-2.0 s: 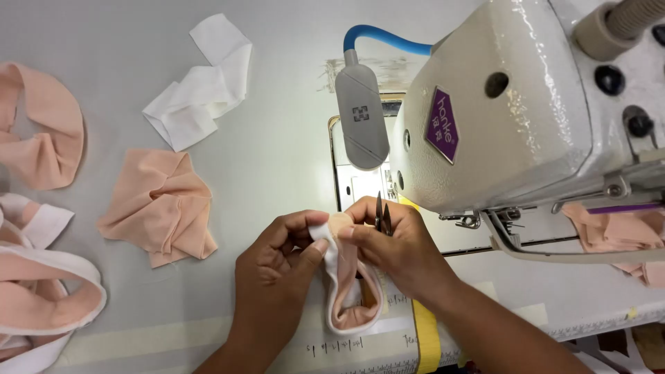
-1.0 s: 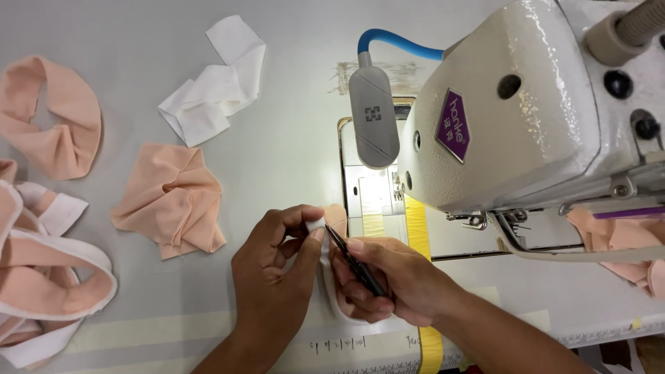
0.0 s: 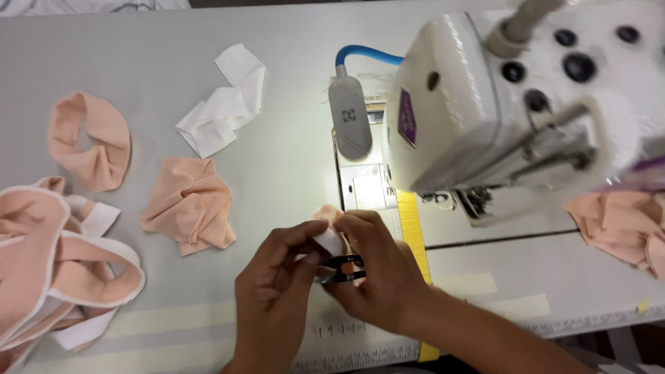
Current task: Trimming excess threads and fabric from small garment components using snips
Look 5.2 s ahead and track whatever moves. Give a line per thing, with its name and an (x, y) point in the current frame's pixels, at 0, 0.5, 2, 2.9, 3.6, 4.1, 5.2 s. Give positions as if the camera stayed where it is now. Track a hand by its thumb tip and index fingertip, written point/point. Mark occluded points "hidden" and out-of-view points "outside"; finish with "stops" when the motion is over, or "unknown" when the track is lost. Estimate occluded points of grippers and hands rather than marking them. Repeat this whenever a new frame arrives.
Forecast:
peach and white fabric loop: (332, 239) (379, 342) (370, 295) (327, 221) (333, 227) (321, 248) (326, 247)
black thread snips: (341, 269) (437, 283) (434, 301) (389, 229) (380, 240) (382, 229) (387, 231)
left hand: (312, 257)/(323, 228) (341, 326)/(355, 323) (380, 336)/(389, 317) (337, 231)/(337, 229) (333, 241)/(337, 246) (324, 228)/(332, 228) (324, 225)/(337, 228)
right hand: (326, 277)/(334, 227) (400, 285)/(386, 288) (387, 306)/(389, 320) (352, 225)/(351, 232) (349, 233)/(350, 245) (351, 235)/(353, 219) (346, 234)/(349, 232)

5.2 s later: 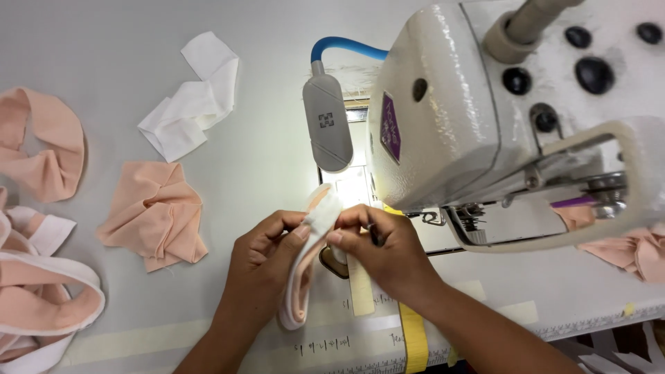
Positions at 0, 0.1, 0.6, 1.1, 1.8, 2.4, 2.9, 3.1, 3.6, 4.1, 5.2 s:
peach and white fabric loop: (309, 252) (314, 253) (337, 294) (352, 300) (348, 278) (347, 284) (351, 294) (348, 277) (345, 260) (345, 254) (348, 260)
black thread snips: (374, 233) (374, 225) (419, 317) (433, 339) outside (394, 368) (405, 302) (389, 256) (378, 237) (379, 287) (376, 299)
left hand: (306, 229)/(320, 232) (309, 236)/(322, 233) (320, 286)/(325, 276) (338, 304)/(348, 304) (331, 281)/(339, 297) (336, 297)/(336, 321) (343, 285)/(334, 310) (330, 266)/(323, 283) (327, 247)/(332, 255) (331, 257)/(341, 260) (340, 266)/(343, 281)
right hand: (331, 237)/(334, 235) (328, 234)/(332, 241) (358, 277)/(368, 291) (360, 288)/(375, 303) (379, 331)/(374, 363) (366, 305)/(367, 344) (352, 276)/(367, 295) (353, 258)/(378, 271) (382, 250)/(369, 257) (367, 267)/(367, 300) (368, 275)/(376, 312)

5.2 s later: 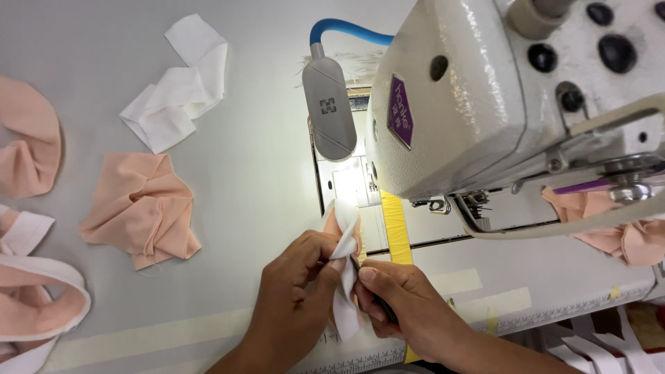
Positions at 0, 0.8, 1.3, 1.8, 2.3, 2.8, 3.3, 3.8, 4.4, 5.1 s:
peach and white fabric loop: (343, 255) (377, 298) (369, 317) (372, 315) (370, 306) (378, 310) (398, 336) (380, 348) outside outside
black thread snips: (374, 293) (442, 369) (487, 348) (417, 366) (414, 364) (456, 338) (488, 351) (557, 234) stops
left hand: (335, 261)/(338, 276) (357, 328)/(348, 334) (355, 320)/(359, 338) (378, 344)/(374, 354) (372, 332)/(376, 343) (388, 338)/(372, 365) outside/(391, 306) (351, 358)/(382, 331) outside (386, 360)/outside
right hand: (363, 269)/(371, 307) (387, 326)/(418, 349) (440, 338)/(412, 320) (394, 358)/outside (389, 358)/outside (397, 330)/(416, 344) (407, 322)/(437, 343) outside/(412, 327) (430, 356)/(423, 356) outside

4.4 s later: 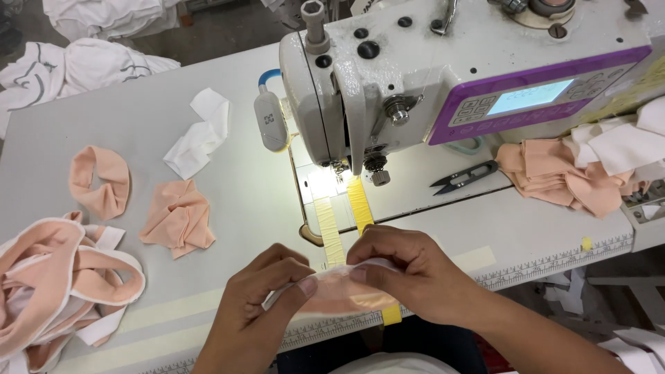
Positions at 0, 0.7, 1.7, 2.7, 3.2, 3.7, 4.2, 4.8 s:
peach and white fabric loop: (338, 291) (326, 302) (347, 308) (356, 270) (320, 244) (327, 256) (334, 261) (334, 261)
black thread snips: (464, 178) (464, 178) (464, 178) (464, 178) (430, 200) (366, 277) (354, 278) (356, 278)
left hand: (312, 280)/(314, 297) (329, 281)/(328, 291) (346, 322)/(348, 314) (342, 258)/(351, 265) (303, 254)/(303, 241) (328, 267)/(333, 268) (331, 262)/(336, 260) (331, 264)/(338, 263)
right hand: (354, 269)/(350, 272) (342, 301)/(338, 290) (361, 295)/(350, 297) (351, 249)/(354, 254) (451, 216)/(429, 196) (355, 269)/(343, 264) (353, 291)/(356, 304) (354, 292)/(364, 309)

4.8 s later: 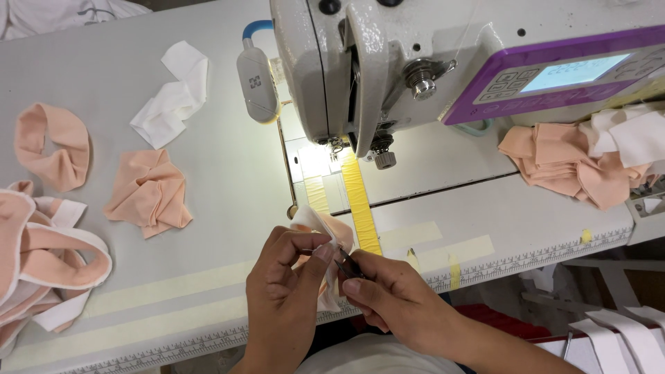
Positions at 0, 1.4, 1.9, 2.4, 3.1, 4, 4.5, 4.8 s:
peach and white fabric loop: (326, 247) (327, 265) (353, 285) (342, 282) (348, 260) (326, 231) (325, 243) (299, 204)
black thread snips: (350, 267) (428, 231) (506, 176) stops
left hand: (323, 250)/(331, 249) (316, 257)/(328, 248) (321, 295)/(338, 260) (322, 274)/(331, 254) (325, 260)/(333, 261) (332, 226)/(335, 221) (338, 245)/(339, 232) (293, 155)/(272, 168)
right hand: (347, 280)/(356, 297) (398, 239)/(403, 223) (384, 260)/(382, 272) (358, 263)/(358, 267) (362, 236)/(355, 243) (346, 223)/(334, 214) (342, 235)/(344, 234) (321, 174)/(318, 181)

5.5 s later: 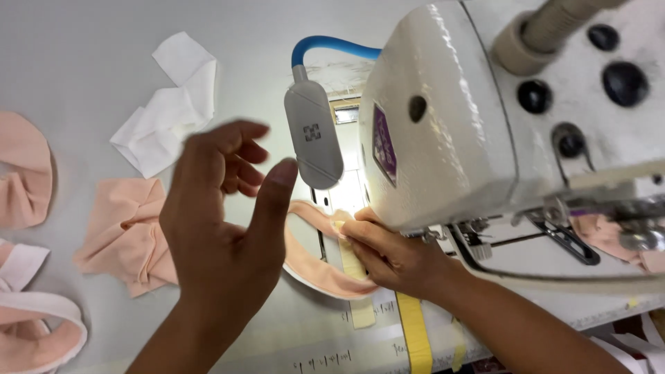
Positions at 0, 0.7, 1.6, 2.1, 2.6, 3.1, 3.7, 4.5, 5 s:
peach and white fabric loop: (325, 252) (337, 263) (334, 263) (334, 262) (331, 264) (340, 268) (374, 340) outside (363, 326)
left hand: (286, 162)/(261, 137) (317, 222)/(319, 236) (322, 239)/(333, 246) (319, 231)/(330, 223) (336, 251)/(319, 249) (325, 255)/(342, 238) (378, 335)/(377, 320) (389, 373)/(393, 363) (356, 276)/(358, 286)
right hand: (351, 242)/(341, 230) (366, 251)/(347, 238) (354, 247)/(338, 231) (356, 249)/(345, 239) (353, 243)/(348, 251) (364, 259)/(366, 254) (404, 331)/(403, 344) outside/(449, 357) (394, 318)/(405, 323)

